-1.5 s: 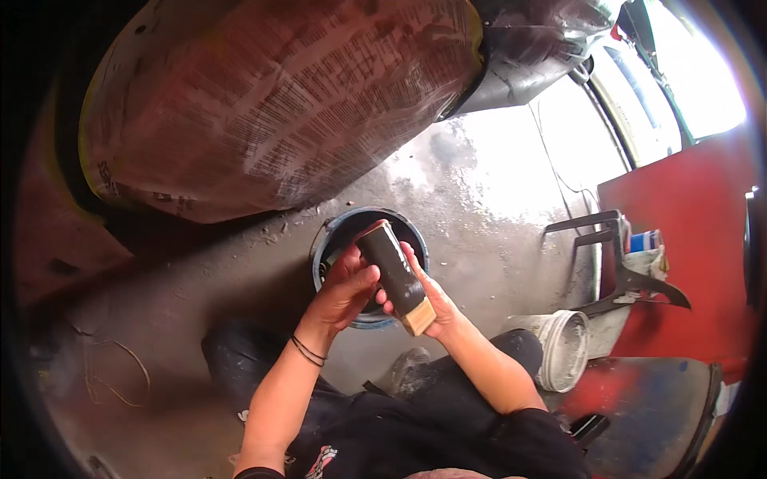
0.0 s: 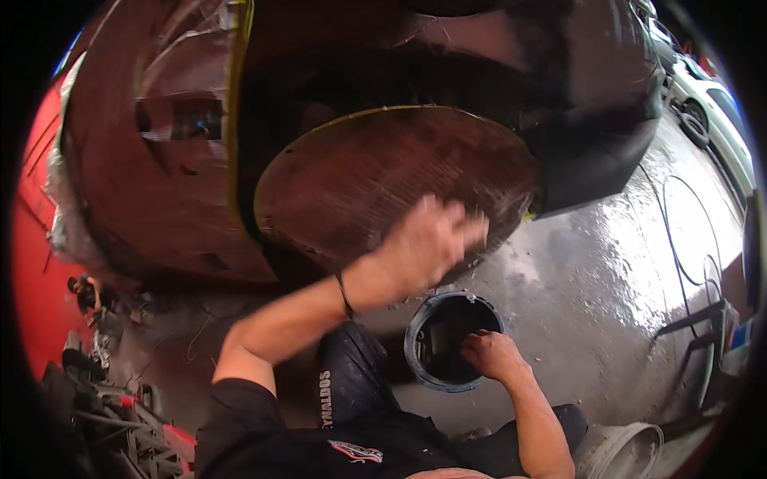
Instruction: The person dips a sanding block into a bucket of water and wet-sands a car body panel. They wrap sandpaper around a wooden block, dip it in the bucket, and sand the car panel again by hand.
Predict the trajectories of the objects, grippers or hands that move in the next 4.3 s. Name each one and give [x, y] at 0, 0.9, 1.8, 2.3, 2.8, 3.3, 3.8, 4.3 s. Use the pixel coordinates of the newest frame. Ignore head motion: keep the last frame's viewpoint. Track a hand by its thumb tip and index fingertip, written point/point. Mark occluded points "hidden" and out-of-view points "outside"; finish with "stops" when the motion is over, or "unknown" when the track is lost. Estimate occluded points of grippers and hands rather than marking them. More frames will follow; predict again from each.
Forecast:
wooden sanding block wrapped in sandpaper: [457, 235] [378, 19] [468, 35] [504, 22] [492, 35] [545, 84] [552, 80] [487, 60]
left hand: [459, 257]/[480, 231] [385, 38]/[420, 15] [472, 53]/[495, 36] [505, 35]/[524, 15] [479, 41]/[510, 31] [536, 81]/[547, 90] [549, 76]/[560, 86] [485, 58]/[510, 63]
right hand: [465, 352]/[467, 347] [480, 348]/[480, 339] [474, 340]/[473, 331] [471, 342]/[472, 333] [463, 349]/[463, 341] [458, 341]/[459, 336] [470, 332]/[470, 323] [474, 324]/[473, 317]

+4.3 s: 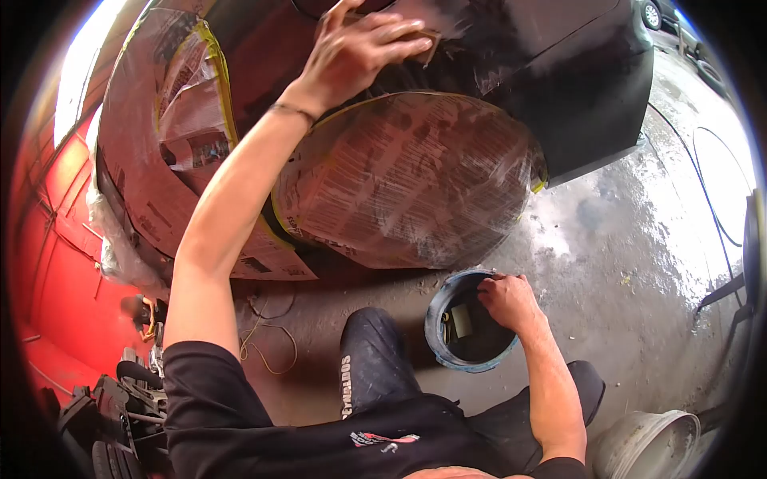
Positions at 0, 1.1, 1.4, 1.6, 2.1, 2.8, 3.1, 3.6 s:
wooden sanding block wrapped in sandpaper: [407, 42] [458, 197] [444, 268] [476, 255] [471, 284] [470, 193] [465, 127] [392, 26]
left hand: [405, 40]/[431, 36] [456, 205]/[471, 188] [449, 252]/[455, 228] [450, 230]/[465, 194] [435, 290]/[424, 278] [435, 318]/[427, 309] [458, 300]/[454, 295] [472, 296]/[470, 300]
right hand: [483, 296]/[484, 290] [496, 319]/[501, 319] [501, 276]/[512, 276] [489, 252]/[484, 257] [465, 279]/[457, 283] [491, 322]/[489, 316] [486, 144]/[458, 122] [426, 32]/[382, 25]

